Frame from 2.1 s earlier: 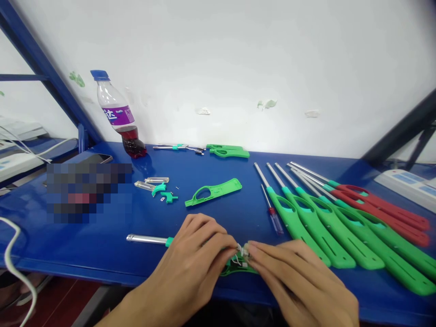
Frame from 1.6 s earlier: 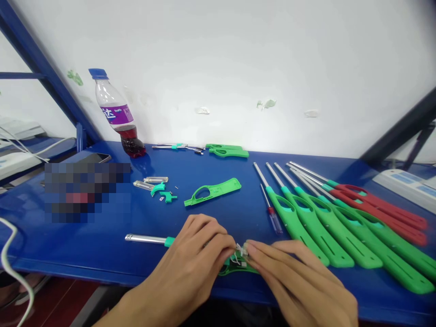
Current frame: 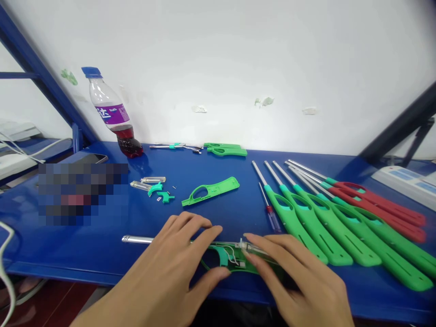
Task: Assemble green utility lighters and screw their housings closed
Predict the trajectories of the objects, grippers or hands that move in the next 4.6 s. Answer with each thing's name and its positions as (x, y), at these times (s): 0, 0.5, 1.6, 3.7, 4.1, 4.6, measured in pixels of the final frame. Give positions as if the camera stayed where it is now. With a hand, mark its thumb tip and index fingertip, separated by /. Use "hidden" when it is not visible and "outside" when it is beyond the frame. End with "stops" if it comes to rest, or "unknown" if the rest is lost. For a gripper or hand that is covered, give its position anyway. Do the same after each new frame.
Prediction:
green utility lighter with metal nozzle: (219, 256) (221, 258) (220, 255) (207, 255) stops
green lighter housing cover: (213, 191) (213, 191) (213, 191) (227, 206) (233, 228) (237, 243)
left hand: (223, 263)/(228, 233) (219, 269)/(224, 254) (220, 269)/(235, 263) (165, 214)/(176, 222) (179, 220)/(197, 210) (186, 235)/(188, 253)
right hand: (254, 253)/(245, 240) (255, 250)/(247, 247) (256, 252)/(245, 250) (270, 205)/(248, 197) (281, 222)/(260, 214) (253, 259)/(247, 233)

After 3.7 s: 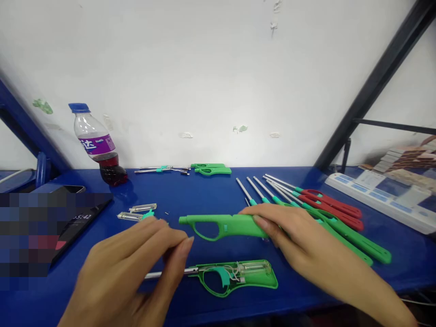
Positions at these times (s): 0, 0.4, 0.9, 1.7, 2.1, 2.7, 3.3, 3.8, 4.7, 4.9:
green utility lighter with metal nozzle: (215, 275) (215, 275) (215, 275) (212, 277) (213, 277) (214, 278) (213, 278) (210, 267) (217, 244) (217, 242)
green lighter housing cover: (228, 226) (237, 244) (240, 258) (236, 275) (236, 274) (237, 276) (237, 276) (233, 265) (249, 250) (247, 248)
left hand: (175, 242)/(185, 248) (186, 246)/(199, 234) (189, 261)/(193, 280) (185, 270)/(199, 269) (186, 270)/(200, 271) (184, 270)/(200, 275) (187, 267)/(198, 286) (180, 261)/(196, 269) (187, 235)/(205, 229) (187, 233)/(206, 227)
right hand: (260, 219)/(242, 215) (270, 233)/(253, 228) (252, 271)/(244, 247) (266, 283)/(242, 263) (263, 277)/(241, 263) (262, 277)/(241, 263) (263, 275)/(257, 282) (258, 273)/(232, 248) (261, 255)/(252, 259) (263, 253)/(245, 251)

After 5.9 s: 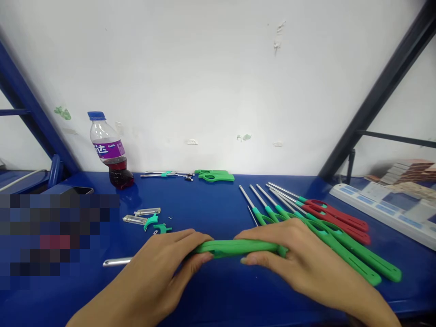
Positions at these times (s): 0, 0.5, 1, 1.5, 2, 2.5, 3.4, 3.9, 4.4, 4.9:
green utility lighter with metal nozzle: (213, 249) (208, 259) (196, 249) stops
green lighter housing cover: (236, 244) (225, 254) (219, 247) stops
small screwdriver with red and purple handle: (260, 231) (260, 231) (260, 231) (260, 231) (258, 224) (252, 228) (264, 238) stops
tiny screw: (170, 218) (170, 218) hidden hidden hidden hidden (203, 229) (210, 237) (209, 234) (202, 228)
left hand: (204, 256)/(214, 246) (199, 259)/(206, 262) (164, 218)/(173, 219) (149, 226)/(170, 220) (173, 232)/(185, 232) (176, 232)/(178, 242) (203, 221)/(195, 242) (216, 226)/(216, 233) (214, 222)/(209, 236) (209, 217)/(203, 228)
right hand: (242, 251)/(236, 253) (236, 258)/(242, 265) (257, 220)/(258, 224) (257, 226)/(261, 232) (260, 229)/(264, 224) (261, 232)/(263, 239) (247, 239)/(252, 248) (255, 231)/(254, 234) (255, 237)/(253, 239) (258, 239)/(254, 233)

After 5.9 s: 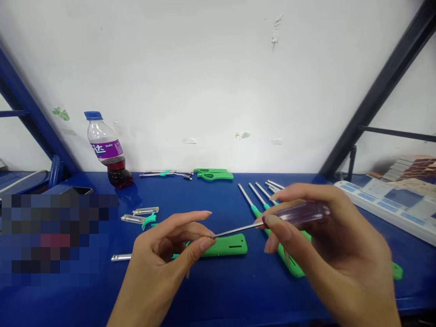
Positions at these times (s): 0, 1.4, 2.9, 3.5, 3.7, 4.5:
green utility lighter with metal nozzle: (215, 248) (199, 245) (204, 241) (203, 241) (203, 241) (225, 256)
green lighter housing cover: (218, 246) (205, 241) (216, 241) (215, 241) (215, 240) (227, 255)
small screwdriver with red and purple handle: (269, 221) (263, 209) (262, 216) (261, 219) (261, 222) (248, 221)
left hand: (213, 230)/(207, 215) (240, 236)/(247, 218) (242, 244)/(253, 230) (242, 245)/(252, 235) (241, 248)/(251, 237) (227, 257)/(236, 250)
right hand: (268, 219)/(272, 203) (262, 204)/(254, 200) (263, 207)/(250, 191) (263, 210)/(250, 198) (260, 217)/(250, 209) (241, 221)/(244, 221)

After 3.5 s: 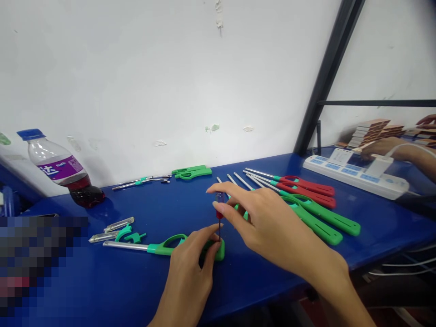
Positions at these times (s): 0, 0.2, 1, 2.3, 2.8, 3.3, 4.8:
green utility lighter with metal nozzle: (172, 245) (171, 245) (200, 254) (183, 256) stops
green lighter housing cover: (186, 242) (185, 241) (203, 252) (196, 256) stops
small screwdriver with red and purple handle: (220, 213) (220, 216) (207, 217) (205, 228) (207, 225) stops
left hand: (213, 240)/(223, 227) (212, 243)/(222, 230) (203, 254)/(212, 245) (202, 258)/(212, 241) (202, 257)/(212, 244) stops
right hand: (221, 203)/(209, 193) (218, 210)/(209, 205) (200, 219)/(202, 218) (211, 219)/(190, 217) (214, 215)/(191, 215) (215, 213)/(193, 213) (217, 214)/(190, 210)

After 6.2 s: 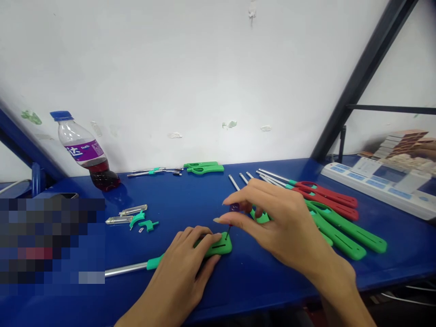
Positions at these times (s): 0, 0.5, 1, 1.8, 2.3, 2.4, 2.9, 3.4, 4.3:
green utility lighter with metal nozzle: (196, 247) (201, 251) (220, 231) (247, 204) stops
green lighter housing cover: (209, 250) (218, 254) (232, 258) (256, 265) stops
small screwdriver with red and purple handle: (233, 214) (269, 214) (308, 207) (315, 193) (225, 240) (225, 246) (235, 200) stops
green lighter housing half: (206, 169) (206, 169) (206, 169) (206, 169) (207, 169) (207, 169) (203, 199) (198, 202) (203, 211)
green lighter housing half: hidden hidden hidden hidden hidden (207, 165) (203, 191) (192, 183) (192, 183)
right hand: (220, 215)/(227, 210) (251, 212)/(278, 210) (299, 196)/(316, 199) (285, 194)/(295, 193) (223, 248)/(220, 244) (223, 257)/(220, 250) (219, 235)/(220, 229) (219, 226)/(215, 225) (208, 228)/(204, 217)

